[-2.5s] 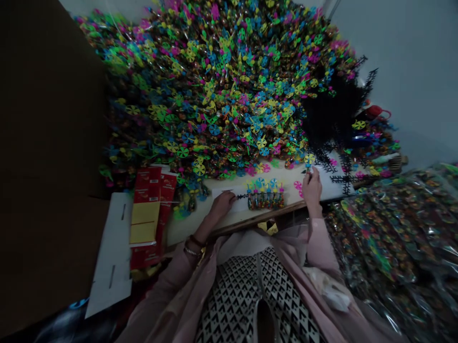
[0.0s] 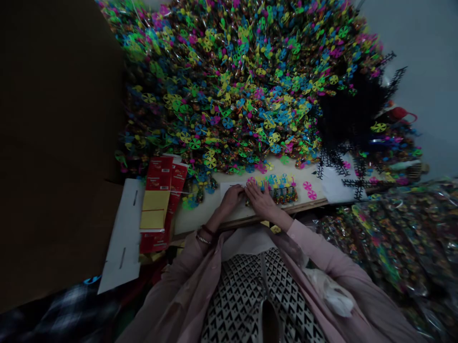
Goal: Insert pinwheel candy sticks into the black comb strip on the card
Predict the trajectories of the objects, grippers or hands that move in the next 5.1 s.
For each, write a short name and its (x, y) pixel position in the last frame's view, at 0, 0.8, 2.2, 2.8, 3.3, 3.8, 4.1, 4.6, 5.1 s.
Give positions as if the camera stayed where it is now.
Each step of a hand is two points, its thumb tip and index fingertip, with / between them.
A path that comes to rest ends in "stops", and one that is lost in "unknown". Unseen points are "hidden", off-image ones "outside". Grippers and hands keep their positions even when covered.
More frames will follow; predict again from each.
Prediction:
yellow pinwheel candy stick: hidden (274, 166) (243, 182) (247, 194) (247, 195) hidden hidden hidden hidden
pink pinwheel candy stick: hidden hidden hidden (266, 164) (261, 160) (236, 185) (234, 189) (239, 191) (236, 192)
left hand: (244, 193)/(247, 195) (243, 194)/(245, 194) (238, 199)/(249, 192) (242, 195)/(242, 195) (242, 193)/(241, 195) (240, 195)/(234, 184) (236, 196)/(234, 184) (236, 198)/(245, 190) (235, 197)/(233, 180)
right hand: (253, 201)/(244, 188) (274, 169)/(271, 165) (242, 188)/(239, 186) (265, 165)/(266, 166) (257, 161)/(260, 161) (234, 176)/(240, 181) (237, 176)/(238, 180) (244, 176)/(241, 175) (300, 193)/(296, 188)

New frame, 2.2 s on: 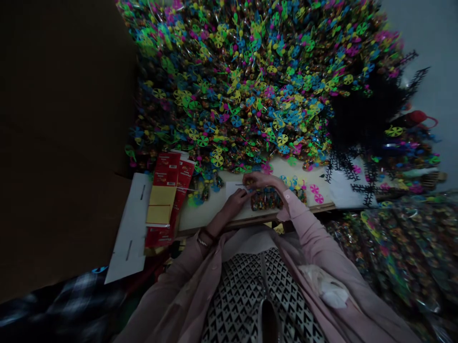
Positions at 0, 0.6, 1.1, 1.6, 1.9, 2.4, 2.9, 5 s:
yellow pinwheel candy stick: (249, 182) (253, 194) (253, 195) hidden hidden hidden hidden hidden
pink pinwheel candy stick: hidden (273, 165) (269, 160) (242, 184) (240, 188) (245, 191) (242, 191) hidden
left hand: (244, 199)/(255, 192) (248, 195)/(247, 195) (248, 193)/(247, 194) (246, 195)/(240, 183) (242, 195)/(240, 183) (241, 197)/(251, 190) (241, 196)/(239, 179) (300, 168)/(304, 164)
right hand: (248, 188)/(245, 185) (272, 165)/(273, 166) (265, 161)/(268, 161) (241, 176)/(247, 181) (244, 175)/(244, 180) (251, 176)/(248, 175) (307, 196)/(304, 190) (240, 206)/(235, 200)

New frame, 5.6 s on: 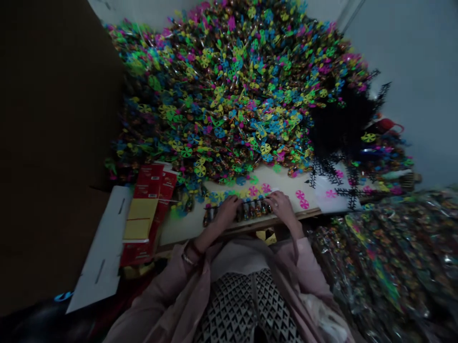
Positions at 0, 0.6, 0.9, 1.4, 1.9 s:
black comb strip: (239, 202) (234, 207) stops
left hand: (238, 206)/(243, 206) (233, 203)/(227, 194) (238, 199)/(234, 186) (245, 181)/(251, 170) (237, 177)/(242, 176)
right hand: (269, 199)/(267, 196) (263, 182)/(261, 183) (248, 168)/(243, 155) (267, 170)/(259, 166) (292, 183)/(279, 179)

